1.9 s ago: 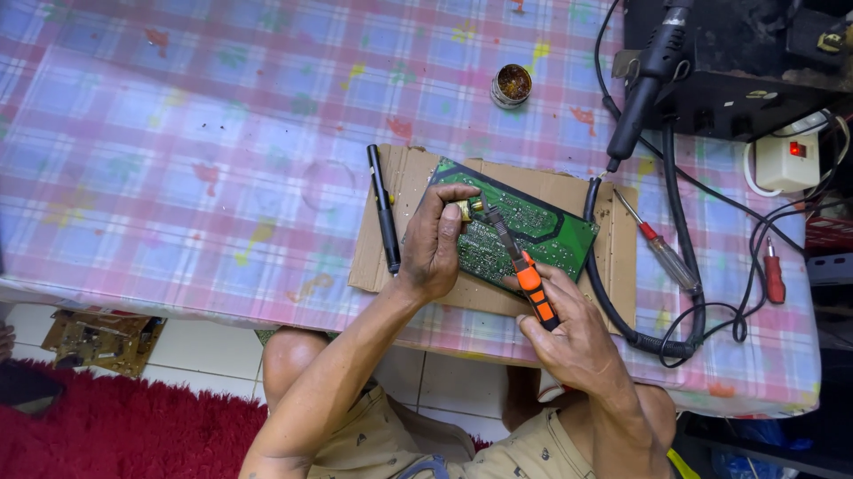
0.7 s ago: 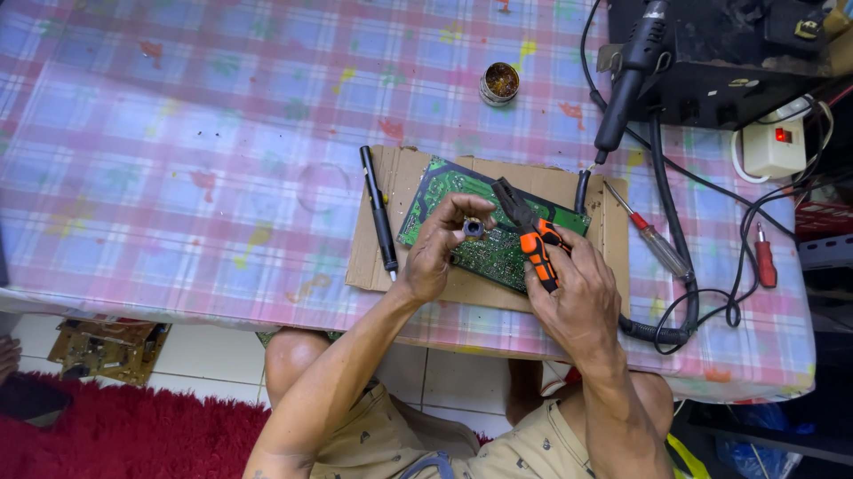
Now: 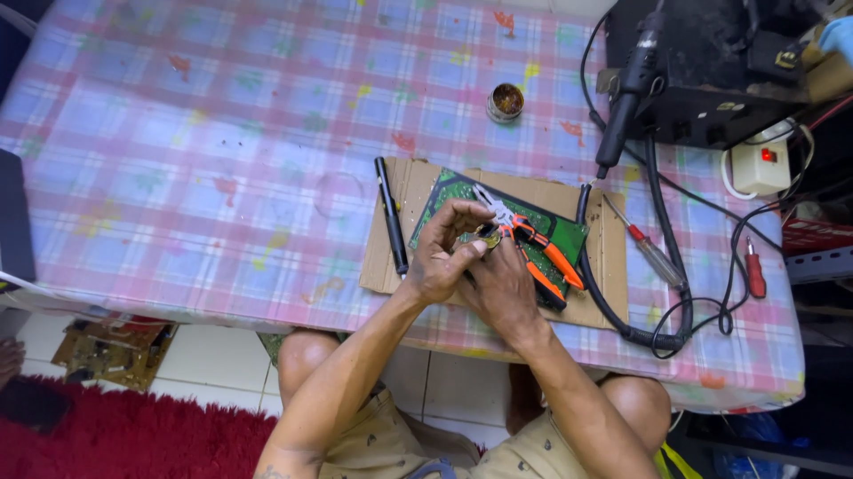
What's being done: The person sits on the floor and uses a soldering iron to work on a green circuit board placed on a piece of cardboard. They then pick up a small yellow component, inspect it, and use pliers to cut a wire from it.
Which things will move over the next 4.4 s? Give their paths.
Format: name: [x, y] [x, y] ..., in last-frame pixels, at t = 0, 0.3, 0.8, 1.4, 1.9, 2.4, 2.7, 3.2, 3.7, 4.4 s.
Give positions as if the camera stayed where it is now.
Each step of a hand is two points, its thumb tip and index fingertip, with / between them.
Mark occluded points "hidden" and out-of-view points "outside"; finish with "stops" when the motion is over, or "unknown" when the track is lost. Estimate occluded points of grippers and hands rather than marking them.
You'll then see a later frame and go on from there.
small yellow transformer component: [488, 238] [479, 233] [489, 238] [502, 228] [500, 229] [472, 209] [472, 209] [478, 211] [471, 245] [464, 282]
left hand: [480, 241]/[485, 209] [473, 233]/[474, 207] [482, 242]/[483, 219] [504, 241]/[503, 207] [491, 230]/[504, 215] [459, 214]/[470, 206] [456, 211]/[471, 212] [482, 225]/[476, 194] [451, 200]/[440, 169] [467, 303]/[470, 280]
right hand: [452, 270]/[462, 257] [498, 252]/[497, 237] outside [507, 254]/[512, 214] [517, 241]/[514, 223] [466, 248]/[466, 230] [512, 246]/[527, 211] [521, 273]/[529, 257] [506, 286]/[511, 278] [512, 280]/[513, 272]

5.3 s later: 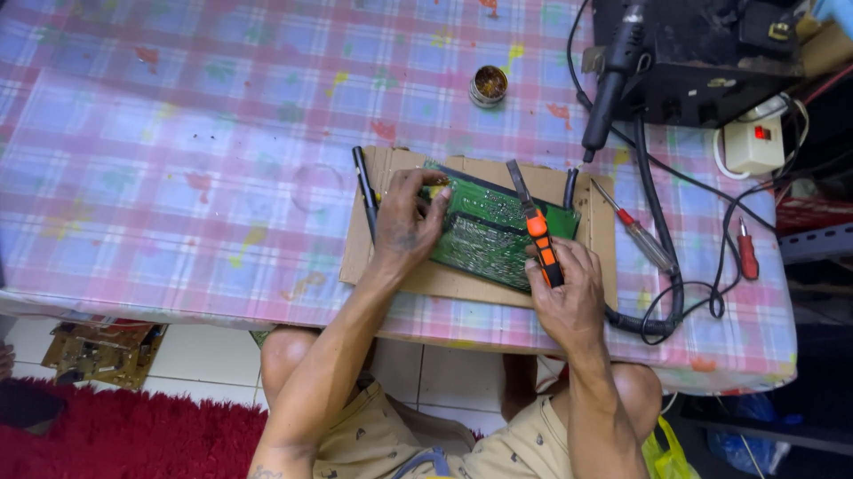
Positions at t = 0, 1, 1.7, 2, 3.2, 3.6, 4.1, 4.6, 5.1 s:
orange-handled pliers: [536, 225] [511, 234] [512, 236] [516, 238] [503, 247] [502, 249] [510, 248] [505, 249] [502, 248]
small yellow transformer component: [435, 192] [464, 192] [464, 197] [461, 197] [440, 189] [439, 195] [442, 195] [433, 201] [433, 201]
green circuit board: [493, 229] [475, 225] stops
left hand: [446, 190]/[443, 178] [451, 195]/[455, 173] [459, 204]/[455, 175] [454, 200]/[457, 176] [437, 201]/[420, 153] [445, 205]/[426, 164] [457, 216]/[419, 162] [422, 204]/[451, 201] [422, 211]/[445, 214]
right hand: [529, 265]/[531, 253] [508, 269]/[513, 253] [508, 270]/[514, 255] [516, 272]/[519, 250] [500, 289]/[502, 251] [505, 289]/[504, 257] [519, 285]/[512, 255] [509, 269]/[512, 259] [510, 279]/[502, 257]

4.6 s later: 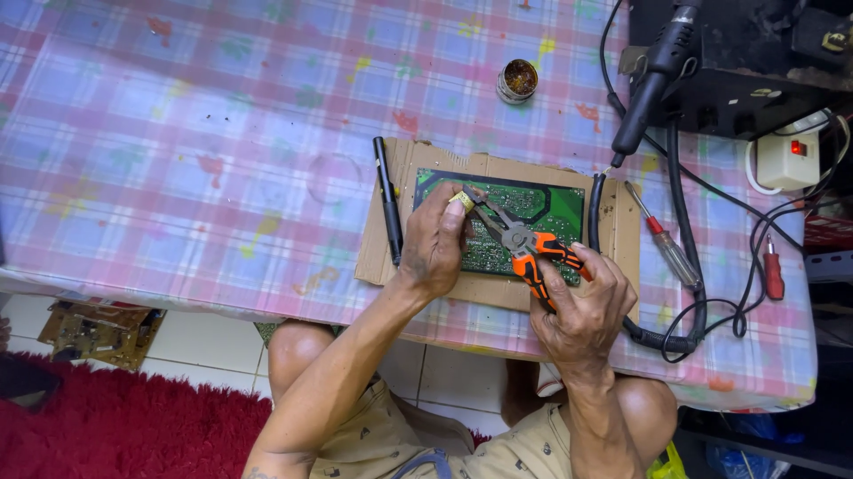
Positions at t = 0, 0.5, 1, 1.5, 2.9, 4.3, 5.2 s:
orange-handled pliers: [533, 254] [530, 253] [524, 260] [511, 265] [541, 246] [534, 222] [534, 222]
small yellow transformer component: [464, 201] [464, 201] [463, 207] [459, 210] [465, 187] [472, 223] [482, 203]
left hand: [454, 204]/[482, 202] [454, 211]/[474, 215] [448, 213]/[469, 212] [431, 204]/[459, 217] [451, 185]/[478, 187] [523, 215]/[520, 192] [468, 203]/[487, 156]
right hand: [535, 274]/[540, 265] [536, 285]/[530, 262] [530, 301]/[521, 266] [517, 305]/[508, 272] [547, 292]/[545, 258] [532, 212]/[528, 189] [488, 237]/[506, 197]

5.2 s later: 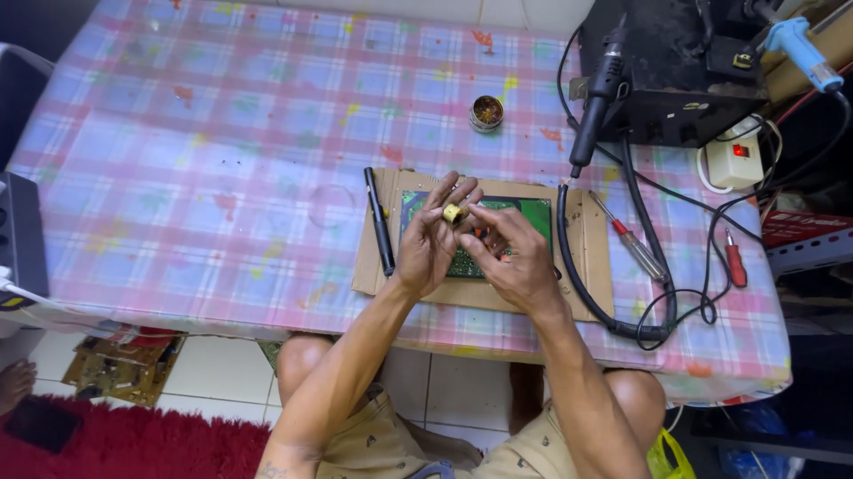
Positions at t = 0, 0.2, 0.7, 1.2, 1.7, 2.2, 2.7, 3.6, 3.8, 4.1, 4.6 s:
small yellow transformer component: [453, 213] [469, 213] [488, 219] [493, 234] [495, 239] [465, 207] [479, 212] [501, 235] [499, 236] stops
screwdriver with clear and red handle: [628, 238] [628, 238] [628, 238] [628, 238] [628, 238] [621, 227] [585, 222] [545, 256] [543, 256] [537, 258] [535, 261]
left hand: [442, 214]/[456, 175] [458, 222]/[467, 180] [490, 235]/[487, 195] [498, 244]/[494, 206] [506, 249]/[500, 211] [454, 211]/[451, 181] [472, 224]/[476, 200] [499, 250]/[487, 213] [501, 249]/[495, 211] [491, 241]/[495, 217] [484, 233]/[501, 218]
right hand: [460, 240]/[470, 204] [472, 225]/[481, 193] [496, 233]/[498, 214] [491, 241]/[495, 221] [506, 231]/[502, 226] [606, 232]/[620, 208] [587, 219]/[581, 193] [510, 237]/[509, 229] [512, 236]/[508, 232] [515, 235]/[510, 234] [506, 240]/[501, 237]

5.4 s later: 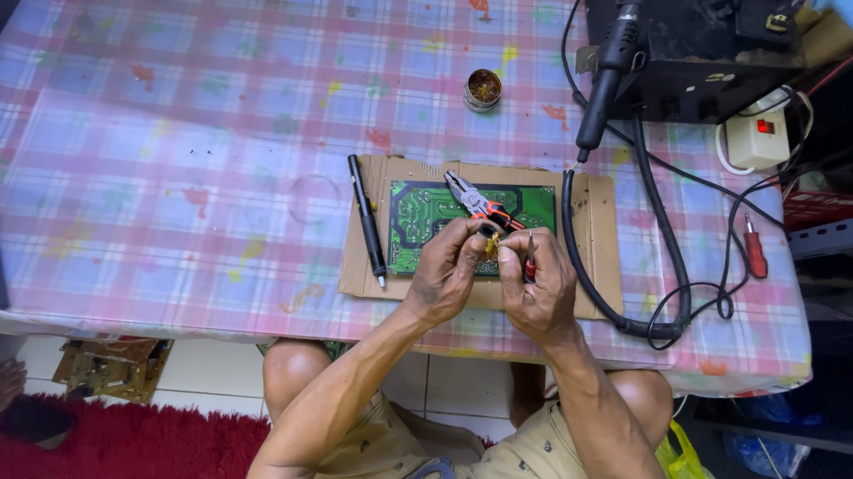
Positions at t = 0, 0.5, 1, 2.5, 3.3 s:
small yellow transformer component: [489, 242] [458, 203] [483, 237] [501, 240] [505, 240]
screwdriver with clear and red handle: [530, 271] [544, 272] [540, 270] [539, 269] [558, 264]
left hand: [477, 237]/[500, 225] [442, 198]/[463, 184] [475, 219]/[494, 200] [495, 245]/[504, 221] [491, 249]/[500, 220]
right hand: [508, 248]/[504, 245] [517, 241]/[513, 236] [494, 242]/[488, 228] [515, 238]/[514, 233] [503, 248]/[505, 232]

